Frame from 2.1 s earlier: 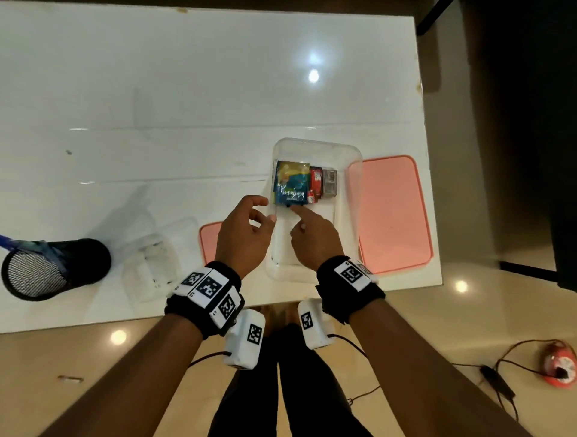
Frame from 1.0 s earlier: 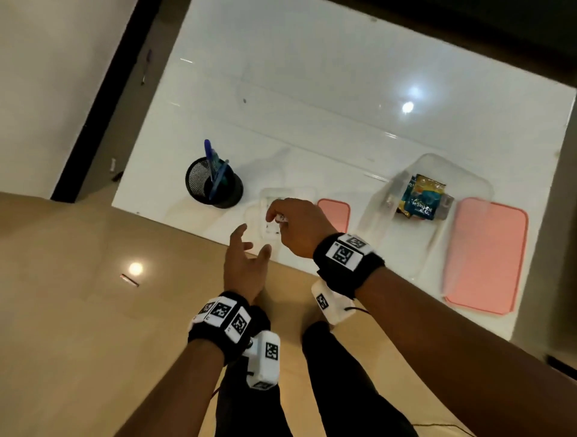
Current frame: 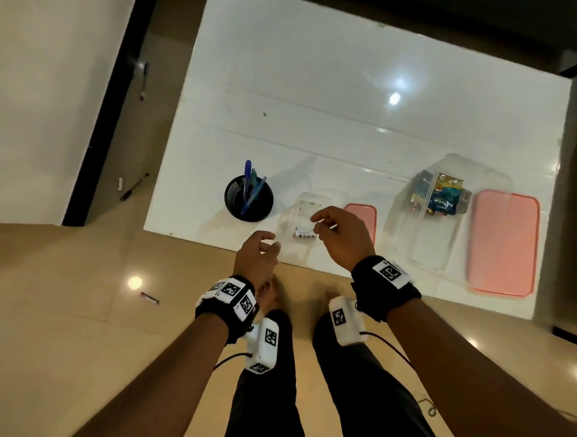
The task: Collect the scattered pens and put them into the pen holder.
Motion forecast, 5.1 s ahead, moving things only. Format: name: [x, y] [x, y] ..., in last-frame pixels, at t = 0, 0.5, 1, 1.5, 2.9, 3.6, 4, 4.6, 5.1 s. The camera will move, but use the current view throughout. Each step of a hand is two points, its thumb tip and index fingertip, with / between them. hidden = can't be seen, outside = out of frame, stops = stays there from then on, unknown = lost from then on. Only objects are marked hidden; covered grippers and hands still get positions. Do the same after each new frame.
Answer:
black-capped pen: [133, 187] [133, 187] [133, 187] [133, 187] [129, 211] [101, 127] [95, 97] [124, 113] [126, 122]
blue-capped pen: [144, 81] [144, 81] [144, 81] [144, 81] [144, 81] [144, 81] [144, 81] [144, 81] [163, 116]
left hand: [277, 242]/[277, 238] [213, 310]/[216, 306] [141, 331]/[146, 326] [143, 296]/[132, 295] [114, 246]/[113, 239] [103, 126]/[113, 133] [98, 97]/[106, 108] [124, 103]/[131, 110] [130, 114]/[132, 122]
right hand: [320, 226]/[311, 223] [259, 313]/[252, 311] [172, 305]/[169, 306] [138, 262]/[133, 264] [135, 217]/[137, 218] [105, 139]/[108, 135] [126, 120]/[130, 122] [133, 95]/[137, 87] [157, 130]/[164, 125]

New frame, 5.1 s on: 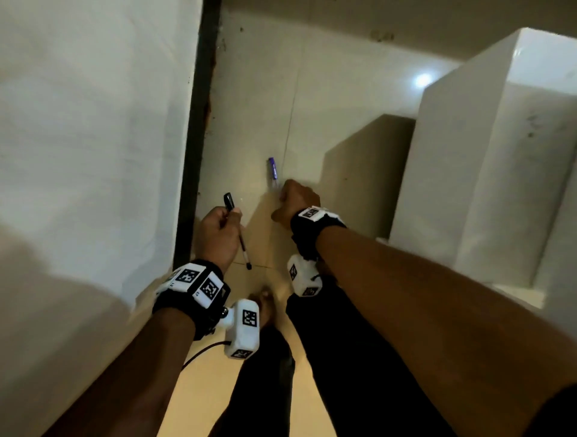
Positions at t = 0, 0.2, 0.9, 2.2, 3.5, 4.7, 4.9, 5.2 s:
black-capped pen: [238, 230] [249, 238] [209, 342] outside hidden outside stops
blue-capped pen: [275, 180] [274, 213] [218, 310] [320, 404] outside outside outside outside
left hand: [238, 207]/[242, 221] [245, 214]/[252, 228] [216, 313]/[222, 315] outside unknown
right hand: [275, 215]/[281, 200] [272, 247]/[272, 220] [257, 344]/[262, 328] outside outside outside unknown

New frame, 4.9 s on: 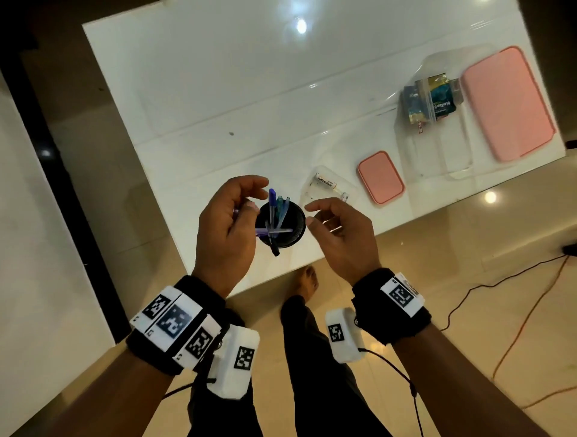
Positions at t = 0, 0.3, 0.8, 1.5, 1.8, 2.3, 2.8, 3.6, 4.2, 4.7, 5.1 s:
small tube with orange cap: hidden hidden [457, 125] [422, 147] [422, 147] [422, 147] hidden hidden hidden hidden hidden
left hand: [248, 204]/[264, 185] [317, 187]/[337, 166] [392, 206]/[388, 193] [389, 232]/[395, 229] [348, 289]/[352, 288] [84, 262]/[92, 259] outside outside outside outside outside
right hand: [311, 219]/[308, 210] [316, 223]/[309, 208] [464, 132]/[460, 136] [463, 169]/[456, 165] [343, 270]/[339, 267] [103, 283]/[109, 278] [18, 90]/[23, 93] outside outside outside outside

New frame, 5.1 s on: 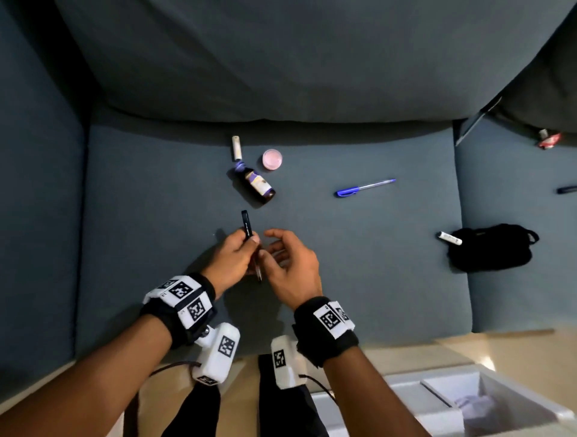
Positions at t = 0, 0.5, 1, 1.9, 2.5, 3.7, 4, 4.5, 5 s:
black-capped pen: [251, 241] [303, 218] [314, 190] [391, 170] [497, 184] [548, 189] [527, 181] [500, 175] [389, 201]
blue-capped pen: [364, 187] [354, 200] [324, 200] [409, 171] [519, 186] [546, 180] [553, 179] [535, 176] [413, 207]
black pen: [478, 122] [478, 122] [478, 122] [480, 112] [556, 172] outside [575, 166] [554, 164] [425, 192]
solid black pen: [567, 190] [567, 190] [567, 190] [567, 190] [567, 190] [545, 193] [519, 176] [496, 172] [392, 196]
light blue pen: hidden outside outside outside outside outside outside outside [428, 217]
left hand: [255, 238]/[261, 244] [320, 221]/[313, 230] [330, 191]/[333, 194] [414, 175]/[415, 180] [537, 188]/[528, 186] outside/[574, 197] [564, 187]/[553, 191] [539, 183]/[540, 189] [425, 211]/[426, 215]
right hand: [262, 254]/[263, 237] [361, 206]/[358, 202] [339, 214]/[335, 205] [462, 119]/[462, 117] [557, 163]/[536, 189] outside outside outside [426, 231]/[414, 233]

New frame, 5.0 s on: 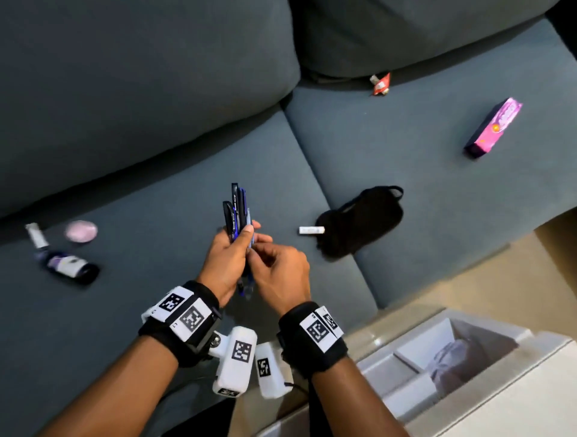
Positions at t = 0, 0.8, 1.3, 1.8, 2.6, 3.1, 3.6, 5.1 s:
black-capped pen: [229, 222] [128, 356] outside outside hidden hidden hidden hidden
blue-capped pen: [237, 225] [147, 355] [124, 417] outside outside outside outside outside
black pen: [236, 207] outside outside outside hidden hidden hidden hidden
solid black pen: [243, 209] [157, 316] [145, 399] outside hidden hidden hidden hidden
light blue pen: [250, 232] [152, 398] outside outside hidden hidden hidden hidden
left hand: [250, 225]/[259, 225] [154, 358]/[166, 356] outside outside outside outside outside outside
right hand: [248, 250]/[248, 252] [145, 428]/outside outside outside outside outside outside outside

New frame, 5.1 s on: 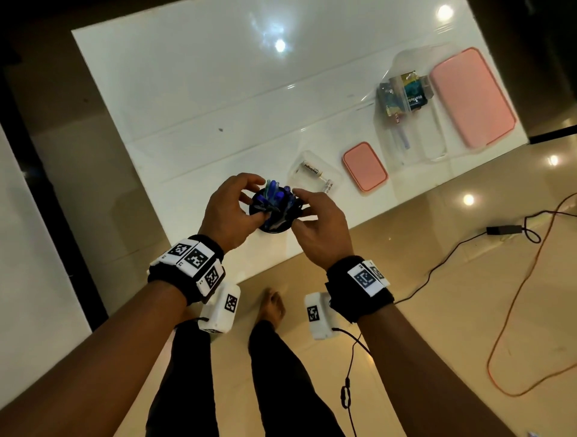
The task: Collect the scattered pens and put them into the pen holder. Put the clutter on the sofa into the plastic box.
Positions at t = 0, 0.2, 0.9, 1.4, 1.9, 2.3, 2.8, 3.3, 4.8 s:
left hand: [268, 214]/[264, 185] [261, 211]/[263, 189] [203, 239]/[205, 227] [47, 232]/[49, 225] outside outside outside outside outside
right hand: [297, 218]/[295, 191] [290, 211]/[286, 187] [262, 263]/[256, 259] [78, 219]/[73, 218] outside outside outside outside outside

